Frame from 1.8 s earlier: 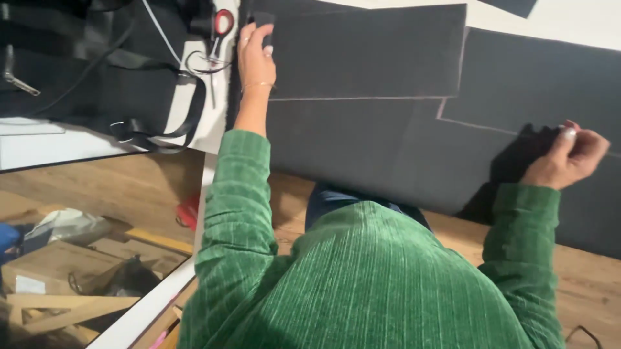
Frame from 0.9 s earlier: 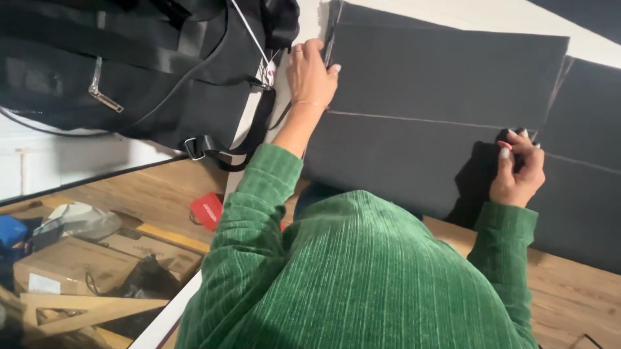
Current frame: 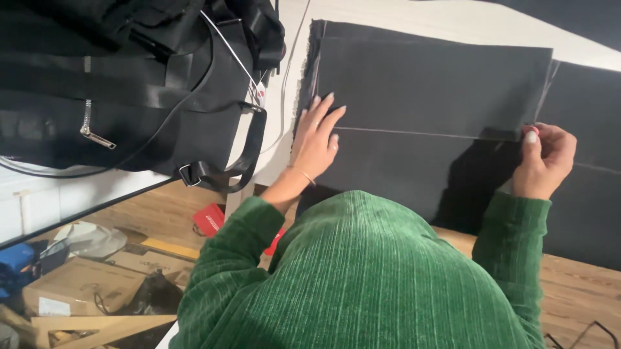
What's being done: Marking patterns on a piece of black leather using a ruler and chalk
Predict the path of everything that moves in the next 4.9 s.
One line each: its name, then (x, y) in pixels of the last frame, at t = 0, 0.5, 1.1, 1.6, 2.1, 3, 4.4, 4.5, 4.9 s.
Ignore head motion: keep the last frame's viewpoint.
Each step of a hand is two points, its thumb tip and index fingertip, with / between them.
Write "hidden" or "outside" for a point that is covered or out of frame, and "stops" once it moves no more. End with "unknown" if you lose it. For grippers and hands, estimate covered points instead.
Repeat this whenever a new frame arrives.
red tailor's chalk: (531, 130) (592, 165) (567, 152) stops
black rectangular pattern piece: (430, 89) (429, 90) (436, 84) (432, 91) (431, 85) (439, 80) stops
left hand: (331, 136)/(343, 110) (326, 85)/(330, 54) (334, 58)/(327, 22) (332, 56)/(323, 35) (329, 47)/(323, 34) (327, 64)/(320, 60) (329, 65)/(322, 61) (330, 64)/(323, 61) (332, 60)/(324, 58)
right hand: (535, 134)/(540, 133) (606, 185)/(596, 188) (481, 154)/(506, 132) (470, 165)/(483, 148) (458, 159)/(481, 138) (480, 143)/(512, 125) (453, 147)/(475, 128) (453, 147)/(475, 128) (447, 149)/(469, 128)

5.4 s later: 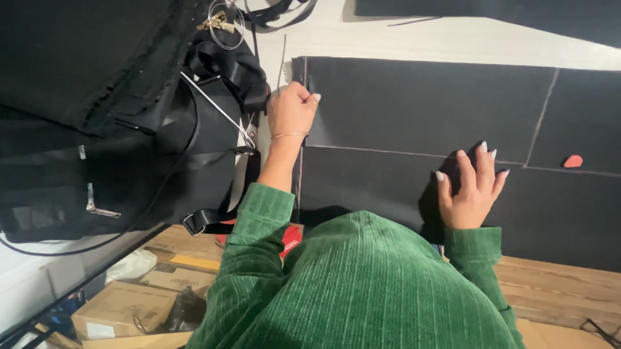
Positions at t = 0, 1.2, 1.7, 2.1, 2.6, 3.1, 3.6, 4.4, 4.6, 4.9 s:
left hand: (314, 96)/(309, 97) (314, 98)/(307, 99) (314, 99)/(308, 101) (312, 99)/(307, 100) (314, 97)/(307, 100) (315, 97)/(308, 98) (314, 94)/(311, 99) (327, 91)/(321, 72) (413, 128)/(438, 102) (436, 148)/(474, 125)
right hand: (439, 173)/(458, 153) (448, 175)/(468, 155) (446, 175)/(468, 154) (446, 175)/(467, 155) (449, 174)/(469, 154) (449, 174)/(469, 155) (443, 176)/(462, 156) (442, 176)/(461, 158) (445, 177)/(463, 157) (449, 185)/(471, 167)

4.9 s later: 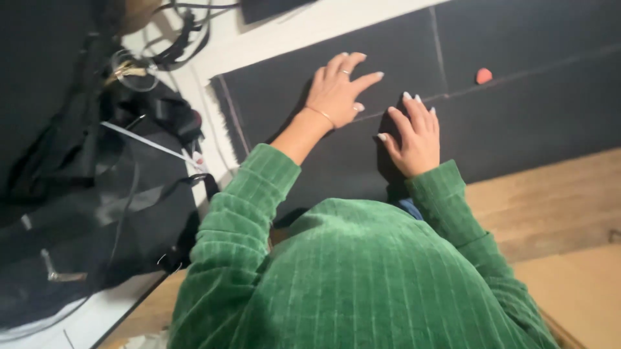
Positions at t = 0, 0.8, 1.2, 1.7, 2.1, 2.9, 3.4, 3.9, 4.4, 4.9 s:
red tailor's chalk: (483, 76) (488, 81) (410, 90) (375, 100) (382, 102) (461, 94) (451, 90) (453, 90) (445, 92) (442, 98)
left hand: (359, 108)/(379, 75) (356, 105)/(379, 74) (353, 105)/(370, 76) (350, 105)/(366, 79) (355, 104)/(366, 84) (373, 95)/(391, 75) (399, 91)/(431, 89) (393, 91)/(431, 89) (392, 91)/(429, 89) (393, 81)/(422, 80)
right hand: (381, 134)/(391, 111) (482, 86)/(493, 80) (412, 88)/(416, 88) (377, 100)/(380, 100) (379, 99)/(384, 98) (464, 97)/(466, 91) (454, 89)/(456, 92) (454, 90)/(456, 95) (447, 91)/(450, 97) (450, 102)/(449, 100)

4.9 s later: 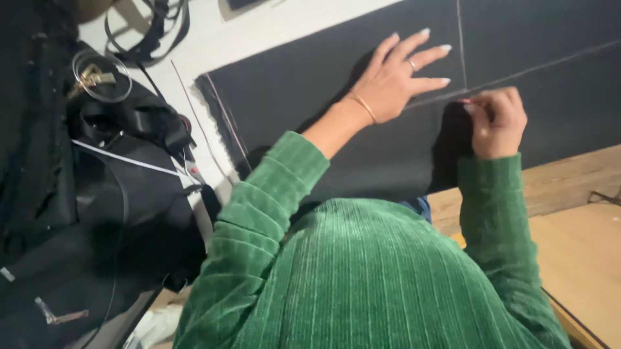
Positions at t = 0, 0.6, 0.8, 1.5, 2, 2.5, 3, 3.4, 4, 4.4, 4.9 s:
red tailor's chalk: (466, 101) (431, 105) (436, 101) (418, 108) (438, 104) (412, 111) (365, 125) (399, 117) (332, 135) (380, 121) (336, 136)
left hand: (412, 83)/(446, 83) (391, 103)/(419, 98) (386, 101)/(419, 99) (389, 103)/(419, 98) (380, 102)/(413, 93) (350, 119)/(380, 109) (355, 118)/(378, 108) (323, 122)/(350, 107) (296, 127)/(333, 118) (306, 128)/(335, 117) (295, 128)/(336, 119)
right hand: (474, 105)/(475, 104) (437, 102)/(437, 101) (443, 95)/(440, 96) (423, 102)/(422, 104) (449, 101)/(448, 101) (415, 105)/(420, 107) (367, 118)/(368, 121) (403, 113)/(406, 113) (332, 132)/(336, 132) (386, 117)/(386, 117) (336, 135)/(341, 133)

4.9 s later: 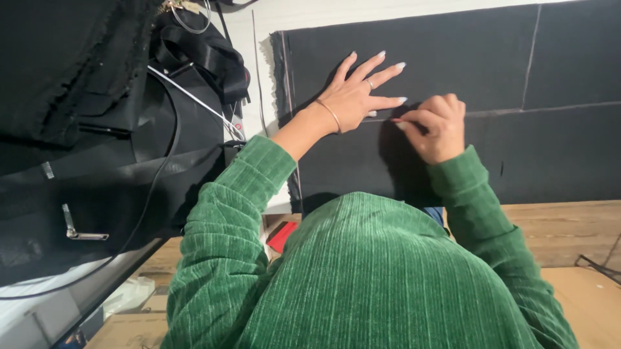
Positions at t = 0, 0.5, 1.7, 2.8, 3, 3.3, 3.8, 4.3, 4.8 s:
red tailor's chalk: (397, 120) (428, 125) (386, 124) (338, 125) (348, 128) (336, 127) (290, 132) (502, 86) (374, 128)
left hand: (357, 104)/(401, 104) (361, 107)/(396, 85) (330, 115)/(360, 103) (308, 114)/(335, 102) (297, 114)/(324, 93) (294, 115)/(322, 96) (291, 111)/(323, 97) (294, 116)/(324, 97) (300, 117)/(334, 101)
right hand: (396, 119)/(403, 118) (434, 125)/(437, 124) (389, 122)/(393, 121) (339, 123)/(344, 122) (351, 127)/(354, 125) (338, 126)/(345, 125) (289, 128)/(301, 129) (505, 88)/(515, 91) (382, 126)/(379, 126)

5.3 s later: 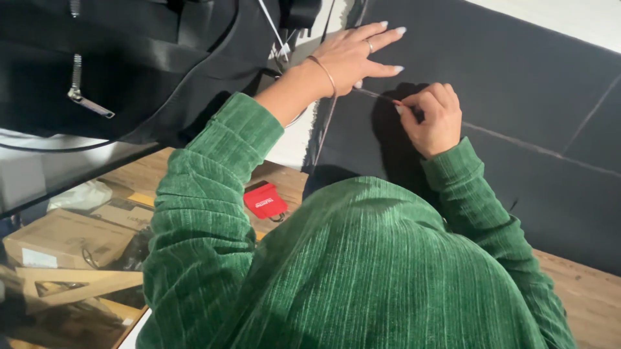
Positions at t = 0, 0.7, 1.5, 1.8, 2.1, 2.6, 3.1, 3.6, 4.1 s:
red tailor's chalk: (397, 102) (376, 76) (358, 52) (350, 49) (345, 80) (350, 60) (366, 19) outside (355, 45)
left hand: (355, 77)/(397, 71) (349, 64)/(387, 70) (428, 70)/(421, 30) (420, 68)/(413, 36) (426, 71)/(424, 43) (445, 73)/(431, 32) (442, 74)/(425, 26) (449, 54)/(427, 4) (441, 54)/(433, 22)
right hand: (400, 99)/(407, 105) (393, 73)/(381, 78) (369, 36)/(359, 47) (347, 34)/(351, 45) (351, 59)/(352, 49) (347, 45)/(349, 51) (363, 10)/(367, 18) outside (352, 29)/(350, 30)

